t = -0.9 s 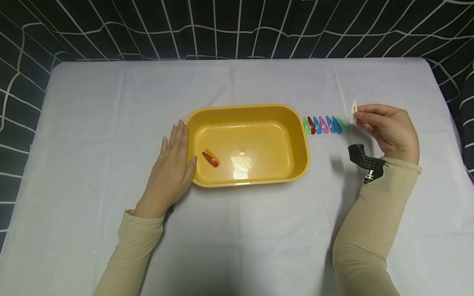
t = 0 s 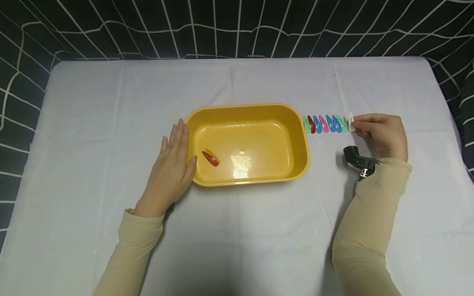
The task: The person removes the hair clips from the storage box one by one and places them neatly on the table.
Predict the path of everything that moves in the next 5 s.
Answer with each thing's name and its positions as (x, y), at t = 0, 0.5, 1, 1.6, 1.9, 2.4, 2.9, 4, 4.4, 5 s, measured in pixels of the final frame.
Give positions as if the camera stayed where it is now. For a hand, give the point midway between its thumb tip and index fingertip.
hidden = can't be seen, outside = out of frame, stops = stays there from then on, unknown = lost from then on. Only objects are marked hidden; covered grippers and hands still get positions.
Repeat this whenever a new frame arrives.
right hand: (353, 125) (349, 125) (353, 125) (356, 124) (356, 121) (350, 115) (345, 113) (315, 117) (301, 121) (259, 131)

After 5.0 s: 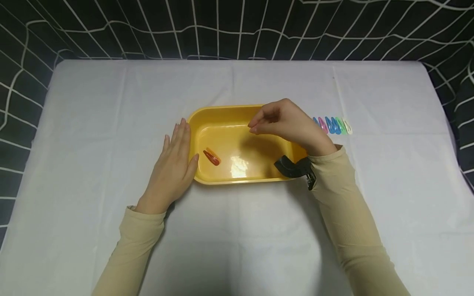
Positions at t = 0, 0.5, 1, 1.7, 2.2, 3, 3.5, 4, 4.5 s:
red hair clip: (211, 158) (211, 158) (211, 158) (212, 157) (217, 155) (230, 152) (234, 150) (238, 147) (238, 144)
orange hair clip: (213, 154) (213, 154) (213, 154) hidden hidden hidden hidden (235, 147) (235, 145)
right hand: (261, 131) (238, 140) (229, 148) (228, 155) (229, 155) (243, 151) (246, 149) (249, 144) (249, 143)

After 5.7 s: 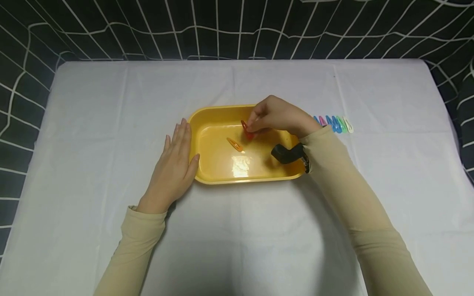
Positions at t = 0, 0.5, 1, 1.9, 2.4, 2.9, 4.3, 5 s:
red hair clip: (247, 130) (258, 126) (267, 124) (286, 123) (294, 123) (302, 123) (342, 116) (354, 115)
right hand: (257, 132) (268, 127) (277, 127) (293, 126) (300, 126) (307, 127) (343, 119) (355, 118)

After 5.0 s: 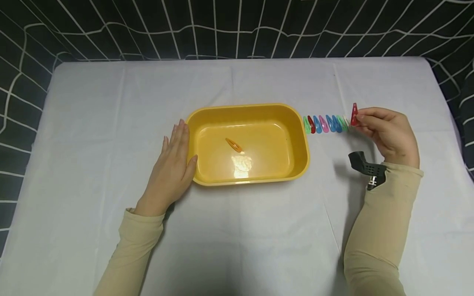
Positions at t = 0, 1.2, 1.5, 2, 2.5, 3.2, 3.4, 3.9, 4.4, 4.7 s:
red hair clip: (354, 114) (354, 123) stops

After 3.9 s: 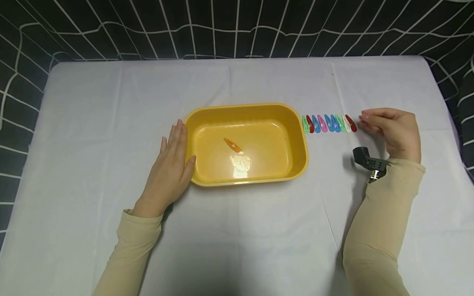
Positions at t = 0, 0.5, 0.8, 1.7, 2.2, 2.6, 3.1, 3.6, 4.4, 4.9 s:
right hand: (361, 118) (357, 113) (352, 110) (323, 115) (311, 119) (305, 121) (301, 124) (290, 130) (269, 131) (251, 132)

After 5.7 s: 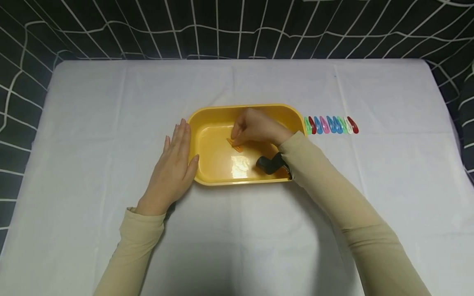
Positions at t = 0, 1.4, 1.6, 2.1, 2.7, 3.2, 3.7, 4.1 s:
orange hair clip: (235, 146) (240, 143) (255, 135) (282, 127) (303, 123) (315, 119) (326, 115) (336, 114)
right hand: (244, 143) (253, 142) (265, 137) (290, 129) (308, 124) (319, 122) (330, 119) (338, 117)

